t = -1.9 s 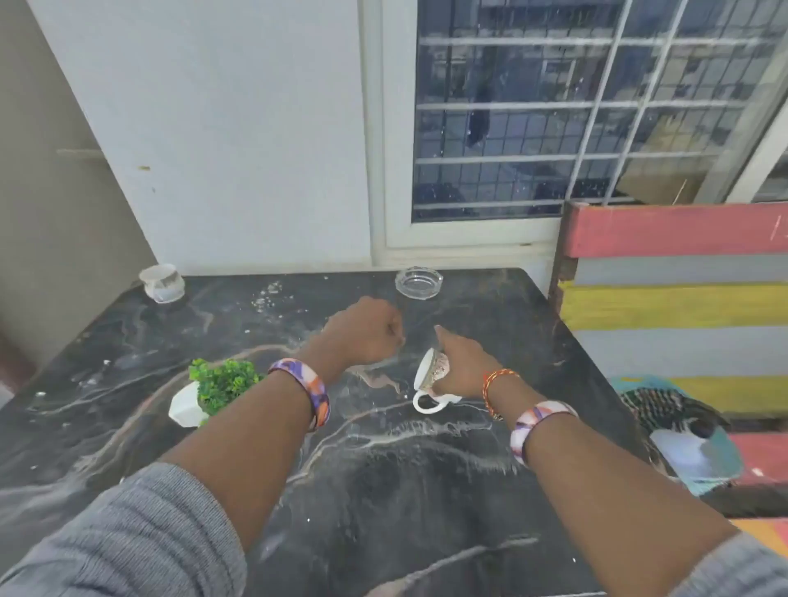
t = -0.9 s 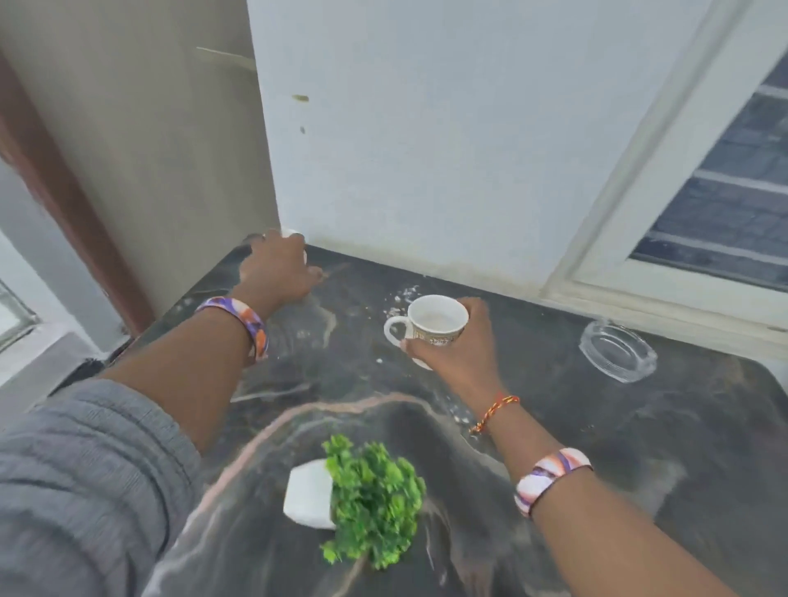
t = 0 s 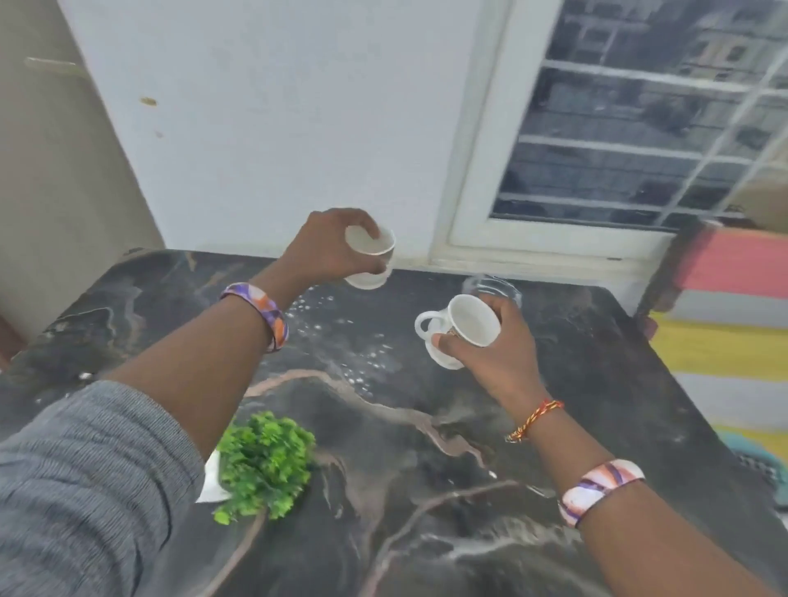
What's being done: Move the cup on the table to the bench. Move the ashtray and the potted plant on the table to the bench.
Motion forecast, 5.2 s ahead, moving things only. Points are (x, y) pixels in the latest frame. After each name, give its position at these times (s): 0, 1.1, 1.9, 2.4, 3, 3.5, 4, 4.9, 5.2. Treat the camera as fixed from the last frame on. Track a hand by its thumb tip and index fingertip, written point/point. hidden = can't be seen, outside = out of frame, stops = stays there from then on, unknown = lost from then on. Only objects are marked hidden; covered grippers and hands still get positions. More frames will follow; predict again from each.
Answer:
white patterned cup: (464, 329) outside outside outside stops
white patterned cup: (368, 256) outside outside outside stops
white spray bottle with black trigger: (783, 535) (783, 535) (783, 535) (783, 535) (779, 529) outside outside outside outside
left hand: (389, 267)/(379, 243) outside outside outside (770, 456)/(765, 453) outside outside outside outside
right hand: (432, 334)/(472, 299) outside outside outside (784, 515)/(775, 510) outside outside outside outside

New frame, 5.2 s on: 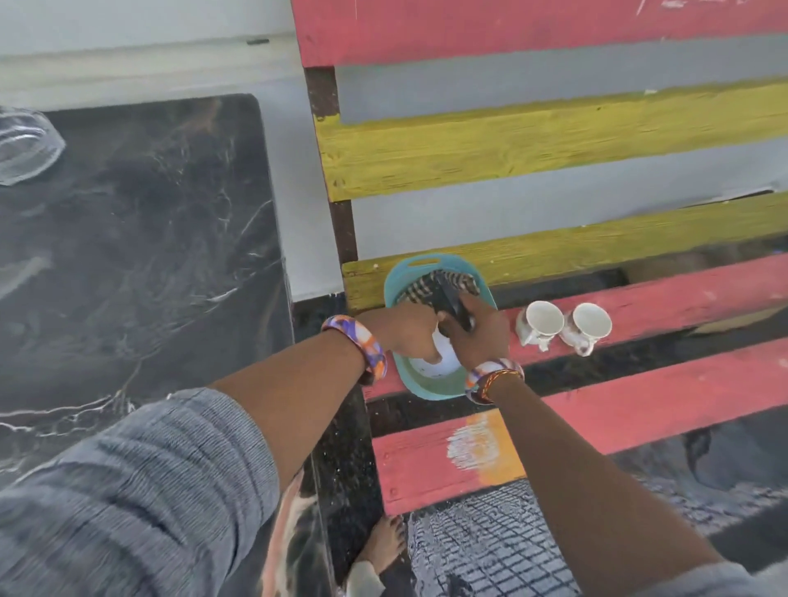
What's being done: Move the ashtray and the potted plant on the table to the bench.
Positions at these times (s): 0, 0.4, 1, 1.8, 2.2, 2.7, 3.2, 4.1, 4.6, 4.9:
clear glass ashtray: (18, 147) (18, 147) (18, 142) (129, 140) (459, 182) (524, 251) (96, 249) outside (413, 248) (651, 343)
small green plant in white pot: hidden hidden hidden hidden hidden hidden outside outside (266, 232) (619, 323)
left hand: (443, 350)/(431, 325) (405, 292)/(402, 293) outside (74, 155)/(68, 156) (424, 231)/(412, 217) (509, 257)/(489, 265) outside outside (292, 192)/(293, 160) (645, 306)/(637, 284)
right hand: (444, 315)/(449, 303) (415, 263)/(430, 226) (23, 145)/(63, 134) (130, 133)/(118, 117) (498, 152)/(494, 155) (562, 217)/(551, 218) (71, 206)/(65, 223) outside (449, 257)/(432, 261) (660, 363)/(658, 349)

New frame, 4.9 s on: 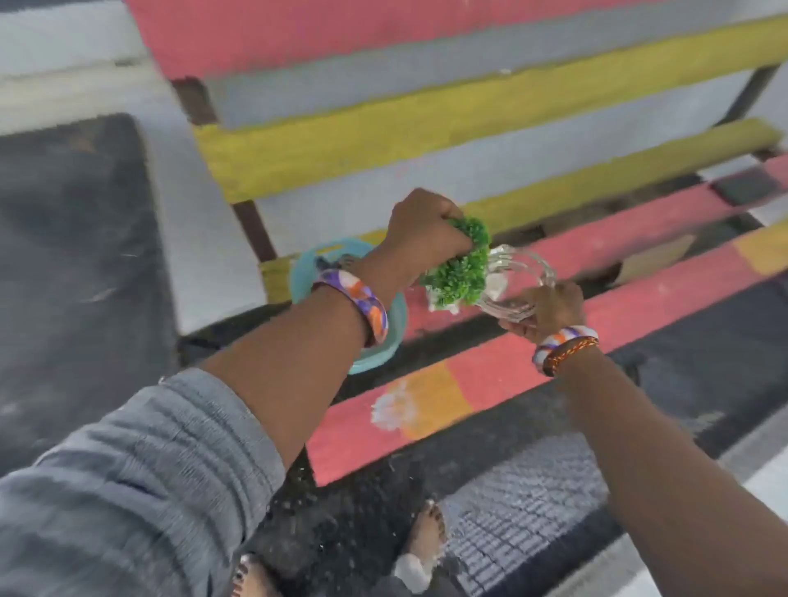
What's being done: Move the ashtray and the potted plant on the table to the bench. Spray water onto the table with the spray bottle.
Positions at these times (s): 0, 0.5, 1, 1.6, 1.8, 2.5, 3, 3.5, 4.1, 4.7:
clear glass ashtray: (515, 283) (530, 362) stops
small green plant in white pot: (458, 265) (492, 363) (499, 367) (481, 367) stops
white spray bottle with black trigger: (348, 309) (348, 309) (348, 309) (348, 309) (348, 309) (154, 335) outside outside outside outside
left hand: (465, 244)/(464, 228) (494, 360)/(495, 345) (508, 364)/(514, 335) (365, 235)/(384, 228) (276, 250)/(284, 250) (117, 283)/(148, 268) outside outside outside outside
right hand: (518, 298)/(523, 288) (547, 381)/(551, 360) (547, 381)/(558, 364) (378, 330)/(401, 269) (328, 320)/(346, 271) (102, 230)/(125, 237) outside outside outside outside

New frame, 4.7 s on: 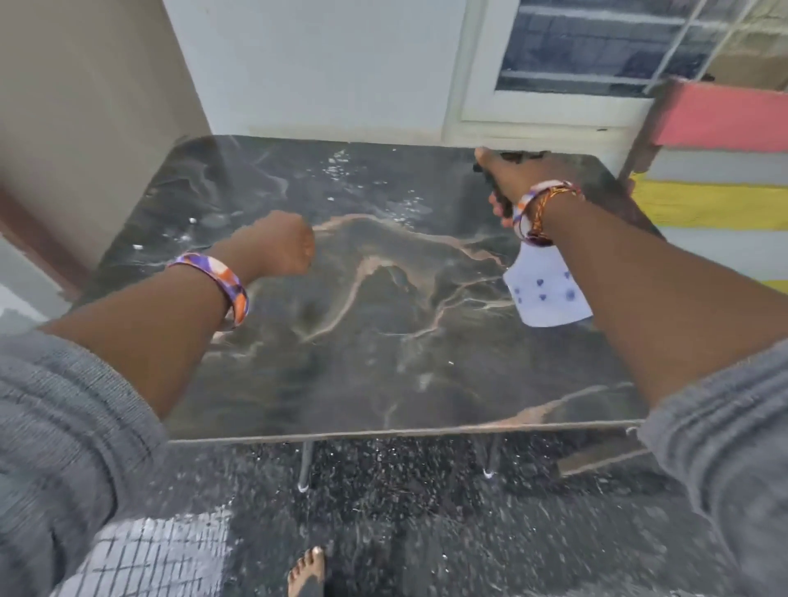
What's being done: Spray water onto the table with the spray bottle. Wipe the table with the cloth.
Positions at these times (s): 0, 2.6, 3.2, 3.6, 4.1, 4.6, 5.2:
white spray bottle with black trigger: (542, 268) outside (728, 321) stops
black and white checkered cloth: (685, 309) (685, 309) (685, 309) (670, 303) (731, 263) (759, 231) (683, 230)
left hand: (301, 252)/(305, 253) (748, 248)/(748, 249) (681, 323)/(664, 326) (670, 317)/(652, 320) (748, 250)/(716, 237) (755, 170)/(738, 180) (684, 184)/(727, 185)
right hand: (474, 145)/(481, 179) outside (751, 306)/(720, 299) (697, 314)/(685, 323) (744, 231)/(741, 241) outside/(781, 166) outside/(778, 163)

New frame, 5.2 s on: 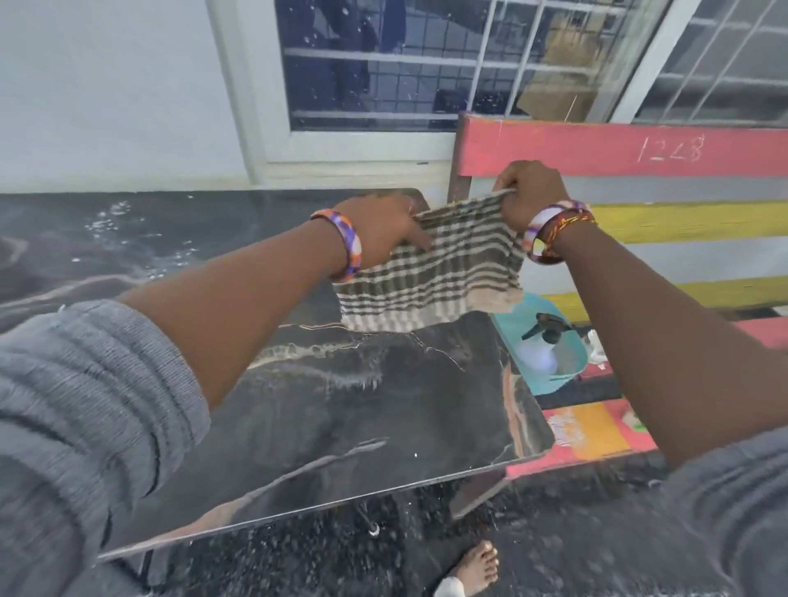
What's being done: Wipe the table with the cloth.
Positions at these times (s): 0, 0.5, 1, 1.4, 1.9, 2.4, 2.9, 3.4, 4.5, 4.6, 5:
black and white checkered cloth: (433, 265) (440, 259) (495, 243) (485, 292) (460, 365) (448, 370) (159, 485) (489, 432) (485, 398) (486, 369) (343, 299)
left hand: (384, 222)/(437, 218) (453, 197)/(430, 216) (496, 237)/(484, 239) (425, 335)/(435, 337) (396, 325)/(377, 323) (268, 390)/(259, 360) (158, 369)/(174, 362) (221, 389)/(230, 383) (225, 326)/(241, 319) (244, 307)/(257, 300) (189, 276)/(205, 276)
right hand: (512, 196)/(494, 192) (445, 257)/(441, 265) (508, 221)/(491, 231) (480, 268)/(469, 237) (482, 338)/(517, 282) (443, 379)/(446, 345) (170, 490)/(157, 453) (437, 432)/(492, 414) (445, 373)/(500, 374) (450, 346)/(496, 342) (315, 293)/(328, 272)

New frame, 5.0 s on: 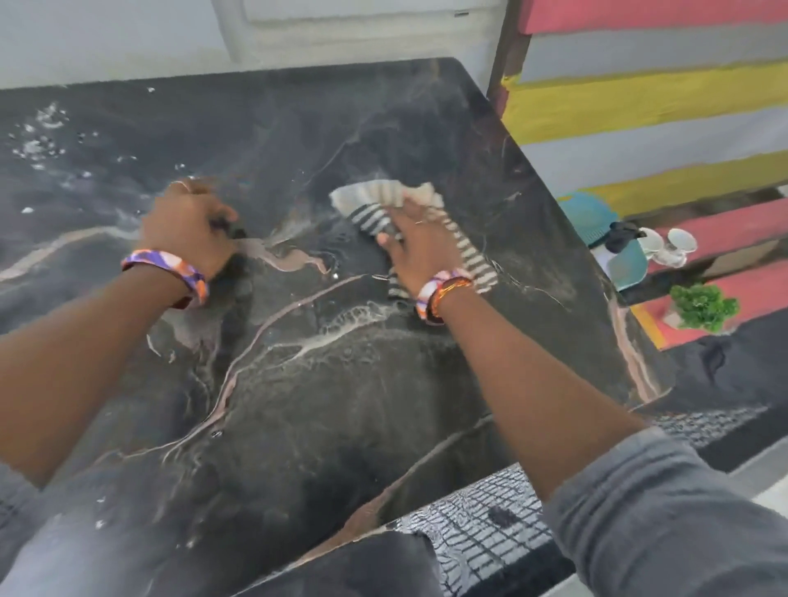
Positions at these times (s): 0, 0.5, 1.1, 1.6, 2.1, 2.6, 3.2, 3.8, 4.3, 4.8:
black and white checkered cloth: (409, 231) (267, 233) (235, 297) (554, 231) (448, 90) (241, 118) (310, 137) (355, 120) (167, 138) (314, 176)
left hand: (214, 224)/(227, 217) (96, 233)/(126, 224) (146, 188)/(173, 178) (337, 141)/(338, 128) (296, 105)/(291, 95) (176, 113)/(173, 111) (296, 78)/(291, 91) (139, 135)/(123, 125) (23, 171)/(30, 165) (42, 198)/(58, 191)
right hand: (381, 229)/(386, 198) (267, 214)/(280, 211) (233, 276)/(239, 257) (524, 223)/(561, 213) (428, 78)/(439, 63) (223, 115)/(206, 90) (325, 128)/(308, 106) (323, 105)/(338, 74) (143, 120)/(116, 86) (291, 160)/(309, 132)

